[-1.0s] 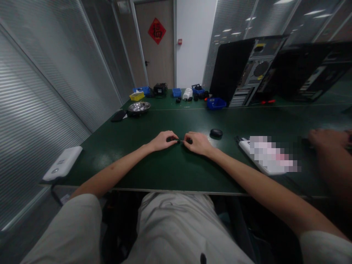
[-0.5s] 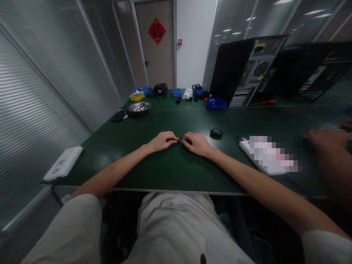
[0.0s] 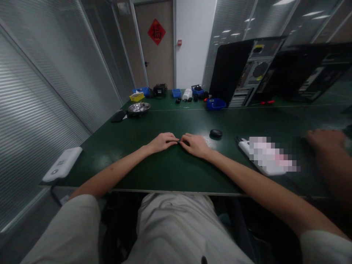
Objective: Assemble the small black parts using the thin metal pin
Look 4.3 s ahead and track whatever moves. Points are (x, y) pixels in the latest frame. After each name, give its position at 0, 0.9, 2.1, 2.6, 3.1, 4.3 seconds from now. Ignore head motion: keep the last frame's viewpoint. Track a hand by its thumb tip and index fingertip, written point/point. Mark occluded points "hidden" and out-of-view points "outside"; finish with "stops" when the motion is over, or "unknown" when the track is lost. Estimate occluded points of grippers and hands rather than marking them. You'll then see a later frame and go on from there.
left hand: (177, 144)/(181, 142) (176, 143)/(182, 139) (174, 140)/(177, 137) (121, 127)/(120, 124) (116, 127)/(117, 124) (117, 127)/(117, 126)

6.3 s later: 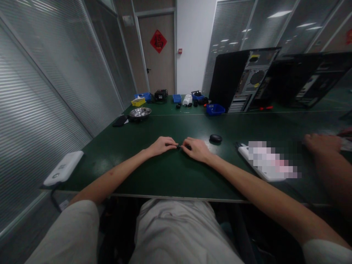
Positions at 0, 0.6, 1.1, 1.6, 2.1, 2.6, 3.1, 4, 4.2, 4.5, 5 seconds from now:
small black plastic part: (175, 146) (175, 146) (173, 147) (172, 146) (172, 147) (177, 145) (150, 130) hidden hidden hidden hidden
left hand: (176, 148)/(180, 146) (176, 148)/(179, 145) (177, 149)/(181, 148) (176, 148)/(182, 144) (174, 148)/(182, 144) (181, 148)/(183, 146) (150, 134)/(152, 131) (118, 130)/(119, 130) stops

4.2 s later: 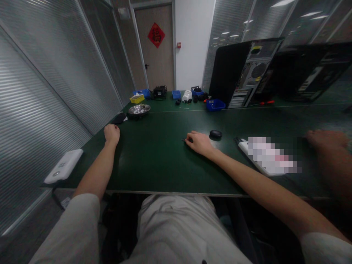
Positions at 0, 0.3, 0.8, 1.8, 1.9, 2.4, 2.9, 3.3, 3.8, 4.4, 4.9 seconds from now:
left hand: (117, 128)/(118, 129) (118, 129)/(117, 129) (118, 130)/(117, 129) (177, 145)/(175, 143) (177, 145)/(175, 142) (177, 144)/(178, 142) (177, 144)/(179, 143) (177, 145)/(180, 143) stops
right hand: (186, 141)/(189, 142) (186, 141)/(188, 142) (186, 141)/(188, 141) (183, 142)/(186, 142) (183, 143)/(185, 143) (183, 143)/(185, 144) (183, 143)/(184, 143) (181, 144)/(182, 143) (181, 142)/(181, 142) (184, 143)/(185, 143) (186, 141)/(187, 142)

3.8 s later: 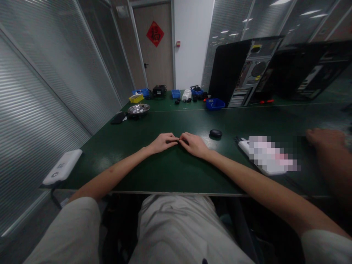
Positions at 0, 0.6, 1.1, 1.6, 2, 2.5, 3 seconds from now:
small black plastic part: (172, 142) (171, 143) (176, 142) (158, 129) (116, 128) stops
left hand: (177, 144)/(181, 142) (175, 145)/(183, 141) (176, 143)/(182, 142) (159, 132)/(162, 127) (117, 129)/(117, 127) stops

